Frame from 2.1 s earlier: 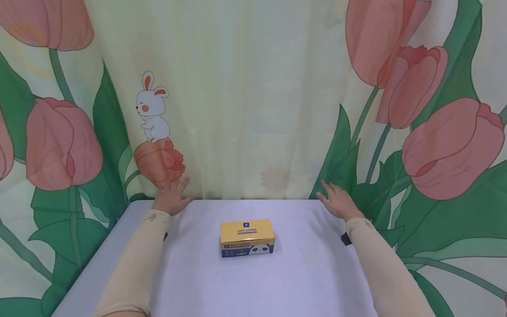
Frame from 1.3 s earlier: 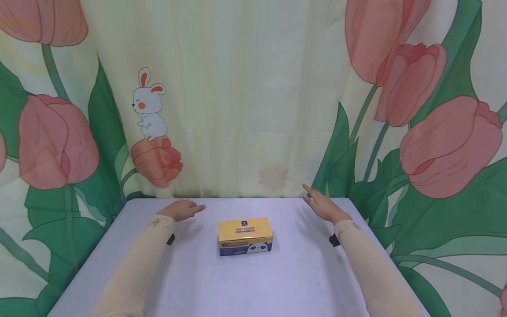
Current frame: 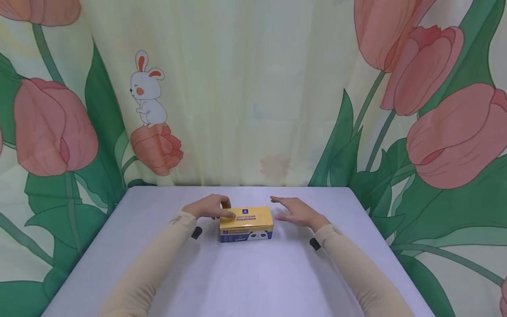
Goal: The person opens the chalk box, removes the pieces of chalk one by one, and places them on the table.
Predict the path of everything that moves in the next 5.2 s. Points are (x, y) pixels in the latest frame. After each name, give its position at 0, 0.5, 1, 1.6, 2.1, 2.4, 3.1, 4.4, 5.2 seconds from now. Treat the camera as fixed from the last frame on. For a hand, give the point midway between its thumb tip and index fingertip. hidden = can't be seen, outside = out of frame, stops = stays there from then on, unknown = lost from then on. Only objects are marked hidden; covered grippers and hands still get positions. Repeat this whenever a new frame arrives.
left hand: (236, 214) (240, 218) (243, 221) (243, 222) (243, 223) (243, 221) (241, 194) (249, 211) (243, 206)
right hand: (274, 207) (267, 220) stops

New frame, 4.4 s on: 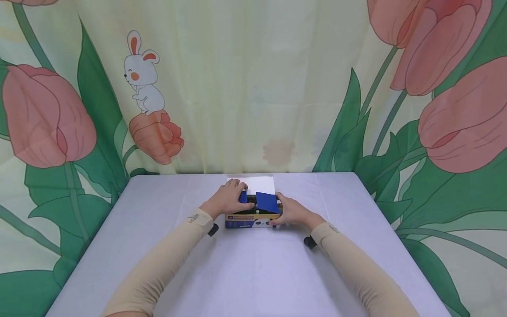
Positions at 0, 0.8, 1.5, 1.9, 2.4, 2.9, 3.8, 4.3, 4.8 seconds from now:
left hand: (253, 198) (246, 194) (228, 201) (240, 194) (244, 198) (241, 204) stops
right hand: (271, 209) (271, 211) (272, 210) (272, 211) (272, 210) (271, 210) (269, 206) (263, 202) (278, 190)

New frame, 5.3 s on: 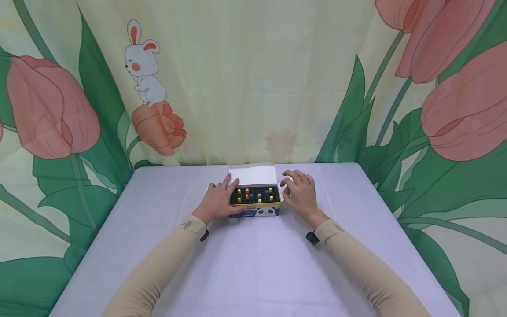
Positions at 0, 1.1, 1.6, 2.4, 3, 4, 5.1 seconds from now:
pale yellow chalk stick: (271, 197) (271, 197) (271, 197) (272, 195) (272, 193) (273, 188) (307, 174)
right hand: (289, 188) (275, 200) (273, 200) (274, 195) (275, 191) (277, 181) (310, 160)

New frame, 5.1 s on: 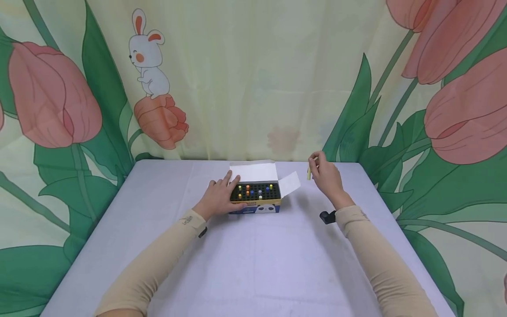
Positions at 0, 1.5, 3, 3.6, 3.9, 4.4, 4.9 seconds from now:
pale yellow chalk stick: (309, 173) (324, 198) stops
right hand: (313, 159) (330, 188) (328, 186) (300, 159) (275, 170) (272, 185) (273, 188)

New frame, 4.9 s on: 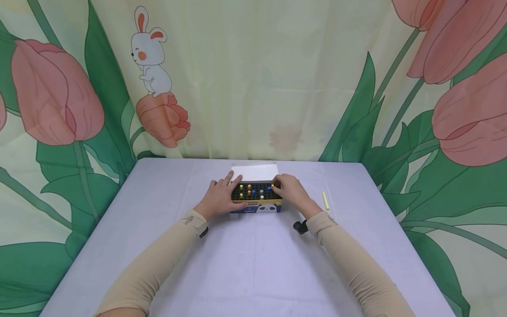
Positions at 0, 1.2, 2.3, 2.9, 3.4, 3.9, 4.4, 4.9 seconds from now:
bright yellow chalk stick: (273, 186) (273, 185) (275, 181) (282, 173) (294, 170) (305, 172) (313, 177) (317, 184)
right hand: (274, 187) (275, 184) (279, 174) (288, 163) (297, 158) (306, 160) (314, 165) (319, 173)

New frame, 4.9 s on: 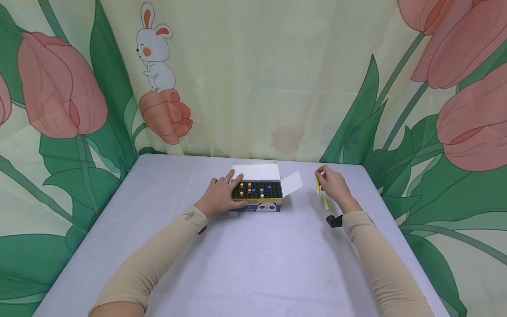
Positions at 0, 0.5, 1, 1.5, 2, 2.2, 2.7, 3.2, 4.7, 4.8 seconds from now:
bright yellow chalk stick: (318, 185) (321, 192) (323, 199) stops
right hand: (320, 174) (322, 183) (324, 189) (324, 192) (323, 195) (323, 195) (323, 194) (322, 185) (277, 171) (277, 172)

